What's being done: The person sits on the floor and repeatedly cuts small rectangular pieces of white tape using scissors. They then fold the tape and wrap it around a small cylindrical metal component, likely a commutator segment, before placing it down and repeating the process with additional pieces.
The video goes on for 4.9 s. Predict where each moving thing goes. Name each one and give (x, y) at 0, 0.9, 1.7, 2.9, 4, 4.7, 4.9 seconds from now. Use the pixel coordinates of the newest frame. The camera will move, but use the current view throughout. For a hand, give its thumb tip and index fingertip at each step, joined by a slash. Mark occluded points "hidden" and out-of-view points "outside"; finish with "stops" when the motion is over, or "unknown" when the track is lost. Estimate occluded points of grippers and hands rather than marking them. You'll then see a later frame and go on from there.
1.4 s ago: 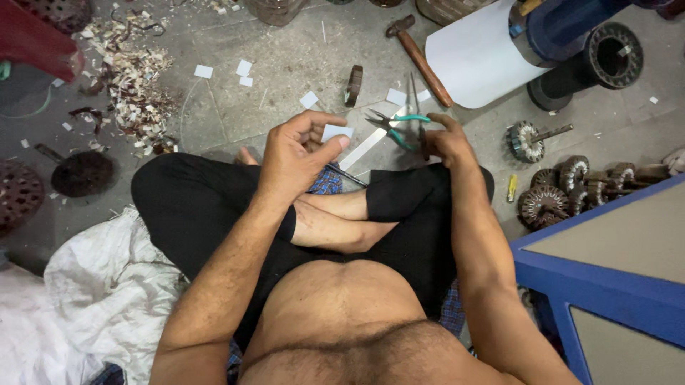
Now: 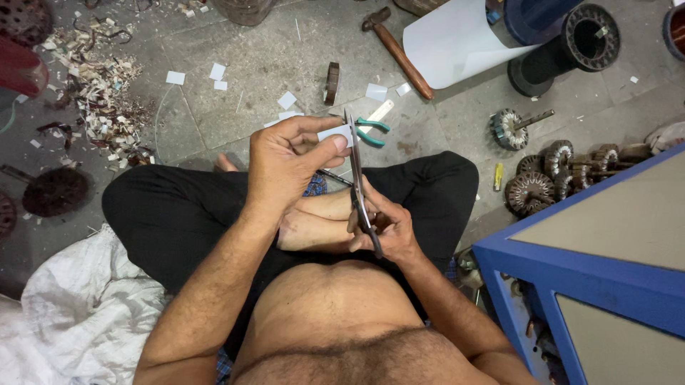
black-handled scissors: (358, 184) (355, 181) (388, 118) (391, 132) stops
small white tape piece: (335, 136) (332, 135) (314, 183) (342, 213) (351, 218) (365, 200) (364, 204)
left hand: (340, 141)/(338, 122) (336, 139)/(334, 121) (305, 181)/(306, 169) (335, 218)/(337, 208) (347, 216)/(342, 204) (349, 207)/(352, 195) (354, 211)/(358, 197)
right hand: (350, 249)/(361, 178) (347, 242)/(359, 177) (373, 152)/(385, 118) (352, 219)/(350, 207) (356, 215)/(359, 207) (370, 209)/(373, 191) (367, 208)/(369, 195)

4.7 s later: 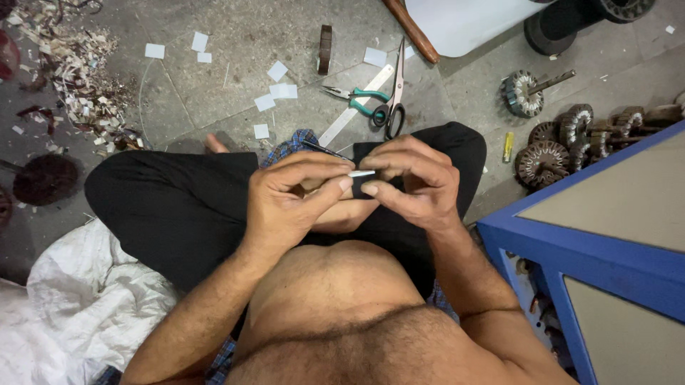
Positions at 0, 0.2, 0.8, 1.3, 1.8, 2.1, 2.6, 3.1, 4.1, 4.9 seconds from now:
small white tape piece: (362, 173) (360, 178) (371, 182) (371, 186) (369, 184) (365, 189) (369, 194) (374, 205) hidden (349, 115)
left hand: (344, 182)/(346, 169) (350, 186)/(353, 171) (354, 188)/(356, 177) (354, 192)/(355, 185) (353, 192)/(352, 181) (354, 191)/(350, 181) (358, 197)/(348, 176) (368, 212)/(364, 198) (351, 152)/(348, 130) (346, 112)/(343, 103)
right hand: (367, 183)/(370, 163) (363, 182)/(365, 168) (367, 185)/(373, 175) (364, 191)/(370, 181) (369, 189)/(372, 177) (372, 188)/(371, 173) (373, 211)/(377, 184) (374, 203)/(385, 190) (368, 115)/(368, 115) (360, 117)/(354, 119)

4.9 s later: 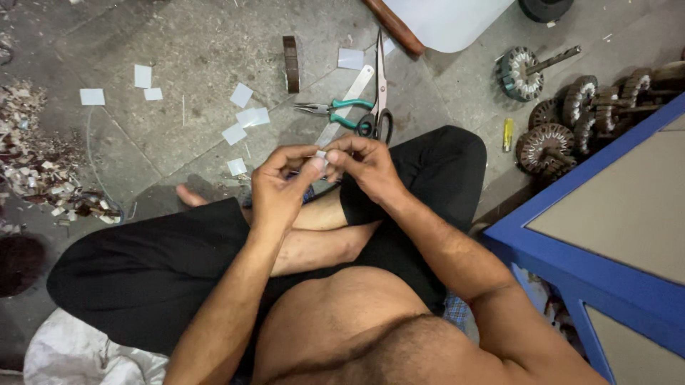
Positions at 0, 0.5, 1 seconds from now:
black-handled scissors: (380, 98) (380, 98) (438, 87)
small white tape piece: (321, 157) (319, 125) (339, 91)
teal-handled pliers: (336, 110) (331, 110) (380, 95)
steel ruler: (342, 109) (342, 109) (358, 134)
left hand: (315, 160)/(311, 148) (324, 129)/(321, 114) (335, 98)/(342, 80)
right hand: (333, 156)/(327, 156) (343, 108)/(342, 96) (388, 101)/(384, 88)

